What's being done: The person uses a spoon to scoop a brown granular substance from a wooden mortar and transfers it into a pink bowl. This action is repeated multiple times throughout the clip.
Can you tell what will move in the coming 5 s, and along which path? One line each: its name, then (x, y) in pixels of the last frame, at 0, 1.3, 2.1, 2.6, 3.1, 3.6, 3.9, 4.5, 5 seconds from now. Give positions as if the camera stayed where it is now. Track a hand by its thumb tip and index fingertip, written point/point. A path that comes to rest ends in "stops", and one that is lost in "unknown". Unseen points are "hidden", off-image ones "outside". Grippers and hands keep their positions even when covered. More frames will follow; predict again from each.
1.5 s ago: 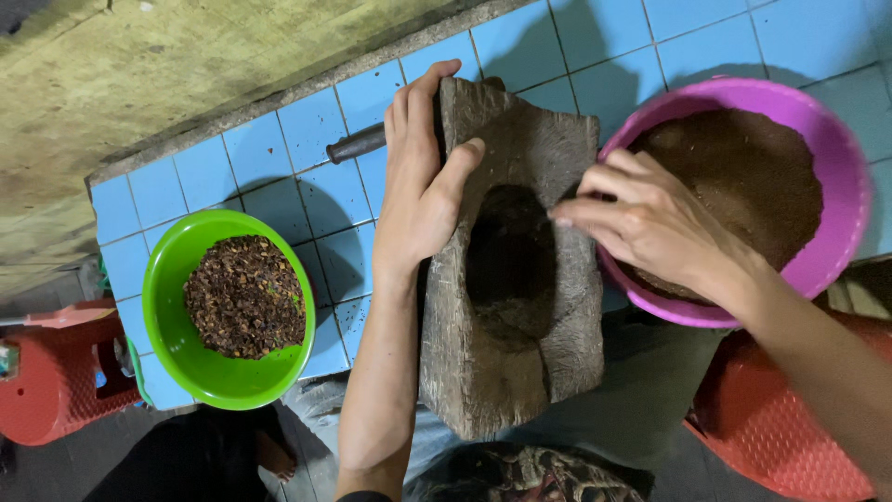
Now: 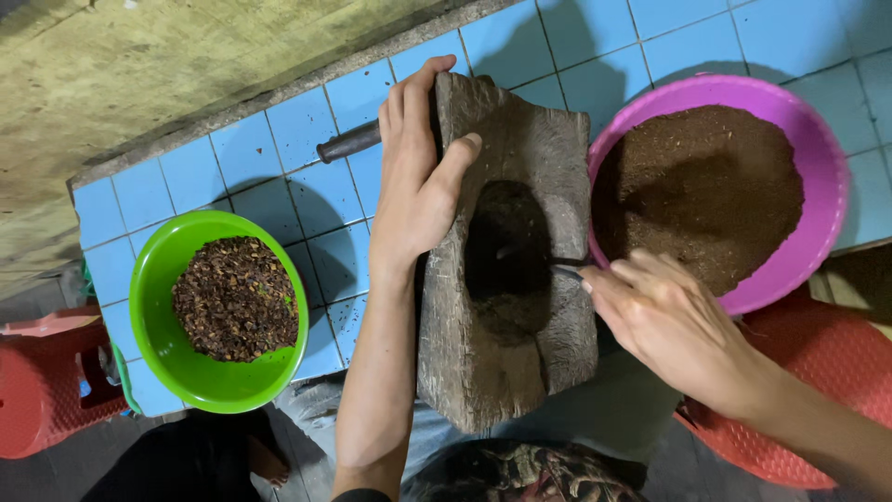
metal spoon: (560, 269) (578, 265) (730, 240) (716, 226) (551, 234) (531, 277) (533, 283) (677, 246) (711, 228)
left hand: (470, 144)/(455, 68) (480, 142)/(465, 65) (451, 142)/(440, 70) (454, 143)/(442, 70) (446, 142)/(431, 70) (449, 145)/(437, 71) stops
right hand: (602, 294)/(590, 269) (616, 266)/(600, 257) (770, 262)/(757, 240) (749, 248)/(748, 238) (582, 247)/(576, 234) (551, 281)/(542, 274) (552, 283)/(542, 278) (727, 258)/(716, 244) (744, 248)/(750, 243)

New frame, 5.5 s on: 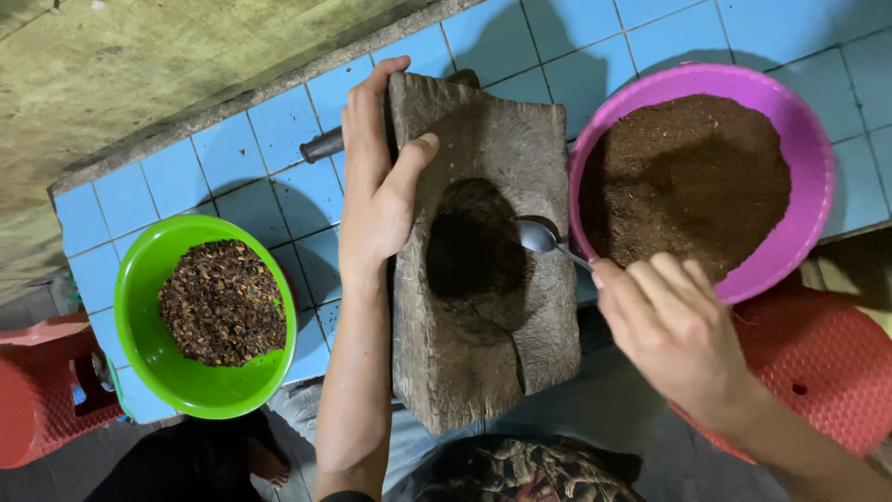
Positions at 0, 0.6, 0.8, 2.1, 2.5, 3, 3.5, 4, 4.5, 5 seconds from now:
metal spoon: (574, 257) (512, 234) (521, 256) (518, 268) hidden hidden hidden hidden (545, 250) (527, 240)
right hand: (604, 280)/(601, 267) (532, 247)/(533, 232) (560, 259)/(555, 243) (552, 280)/(551, 273) (517, 337)/(493, 312) (516, 291)/(501, 282) (529, 275)/(514, 263) (504, 272)/(489, 264) (591, 296)/(563, 265) (590, 272)/(547, 238)

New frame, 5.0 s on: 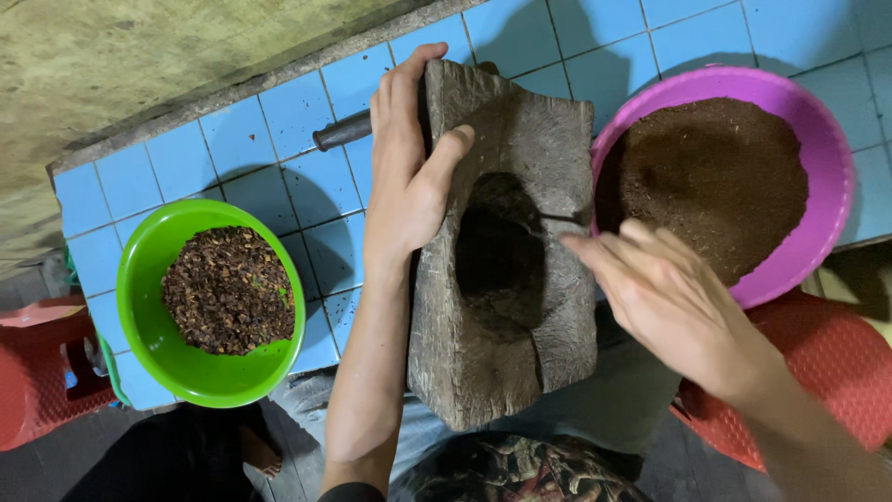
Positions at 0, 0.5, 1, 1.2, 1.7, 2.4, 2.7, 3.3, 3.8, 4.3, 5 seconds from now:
metal spoon: (546, 237) (552, 246) (558, 276) (555, 279) (574, 267) (732, 223) (730, 208) (538, 236) (542, 277) (536, 246) (535, 270)
wooden mortar: (502, 243) (511, 244) (518, 244) (518, 244) (519, 244) (528, 244) (521, 246) (511, 240) stops
left hand: (461, 136)/(446, 55) (475, 136)/(459, 53) (485, 135)/(470, 50) (485, 133)/(470, 50) (485, 134)/(470, 51) (482, 133)/(466, 48) (472, 135)/(456, 49) (465, 139)/(449, 53) (465, 137)/(449, 52) (462, 138)/(446, 53) (457, 138)/(441, 51)
right hand: (610, 271)/(568, 236) (598, 253)/(578, 249) (592, 280)/(567, 276) (582, 282)/(564, 281) (616, 265)/(596, 258) (775, 249)/(770, 233) (767, 239)/(760, 225) (578, 252)/(563, 240) (568, 283)/(554, 277) (565, 251)/(553, 246) (561, 270)/(553, 270)

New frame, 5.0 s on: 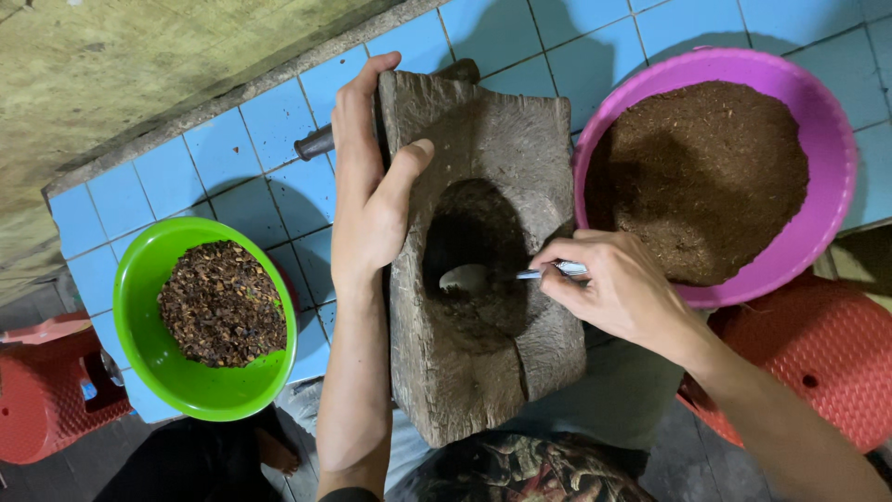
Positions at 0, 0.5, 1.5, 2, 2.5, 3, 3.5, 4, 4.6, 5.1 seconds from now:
metal spoon: (521, 275) (513, 263) (523, 310) (512, 245) (518, 262) (515, 285) (657, 243) (718, 202) (517, 240) (515, 255)
right hand: (546, 274)/(539, 274) (532, 269)/(523, 259) (562, 311)/(553, 313) (538, 248)/(532, 241) (541, 266)/(530, 257) (545, 286)/(539, 282) (711, 250)/(694, 243) (761, 232)/(756, 219) (548, 244)/(545, 242) (543, 260)/(534, 251)

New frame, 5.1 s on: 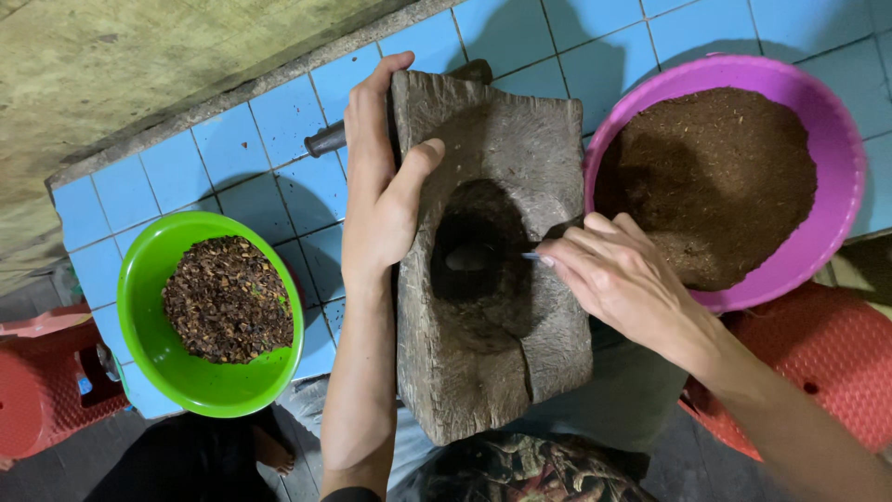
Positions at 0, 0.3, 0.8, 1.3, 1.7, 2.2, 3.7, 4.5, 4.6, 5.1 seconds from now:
metal spoon: (525, 255) (530, 265) (530, 286) (579, 266) (706, 233) (732, 205) (522, 261) (506, 289) (506, 293) (534, 269)
wooden mortar: (489, 254) (491, 254) (493, 254) (503, 255) (503, 258) (503, 257) (484, 253) (465, 252) (462, 253) (438, 255)
left hand: (432, 150)/(411, 64) (433, 151)/(412, 62) (438, 150)/(417, 60) (452, 148)/(431, 59) (449, 147)/(430, 60) (450, 149)/(430, 58) (430, 151)/(412, 66) (398, 155)/(378, 69) (396, 155)/(376, 72) (354, 161)/(338, 84)
right hand: (554, 260)/(545, 251) (556, 272)/(547, 262) (565, 284)/(554, 279) (624, 267)/(608, 265) (771, 242)/(760, 229) (784, 230)/(786, 232) (564, 264)/(557, 259) (543, 286)/(538, 283) (544, 289)/(536, 291) (574, 265)/(567, 268)

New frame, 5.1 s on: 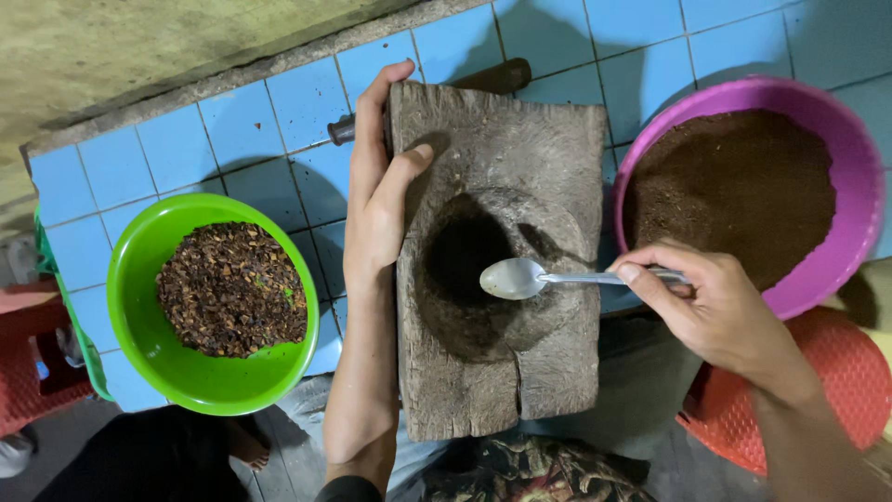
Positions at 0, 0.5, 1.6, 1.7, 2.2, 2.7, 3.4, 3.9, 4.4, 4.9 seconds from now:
metal spoon: (577, 278) (560, 281) (579, 263) (563, 262) (519, 238) (521, 251) (505, 237) (530, 263) (540, 261) (557, 243)
wooden mortar: (499, 259) (484, 259) (477, 265) (477, 266) (473, 264) (468, 265) (473, 264) (469, 265) (499, 265) (552, 238)
left hand: (419, 154)/(411, 70) (398, 160)/(403, 95) (410, 202)/(367, 131) (413, 205)/(370, 133) (423, 210)/(369, 132) (418, 200)/(368, 127) (425, 156)/(388, 85) (386, 156)/(395, 100) (418, 139)/(424, 110) (522, 90)/(523, 57)
right hand: (621, 276)/(610, 278) (607, 279)/(595, 280) (625, 265)/(617, 265) (605, 266)/(599, 261) (551, 245)/(549, 237) (553, 258)/(537, 235) (536, 243)/(533, 230) (559, 264)/(557, 262) (579, 262)/(572, 263) (606, 248)/(594, 245)

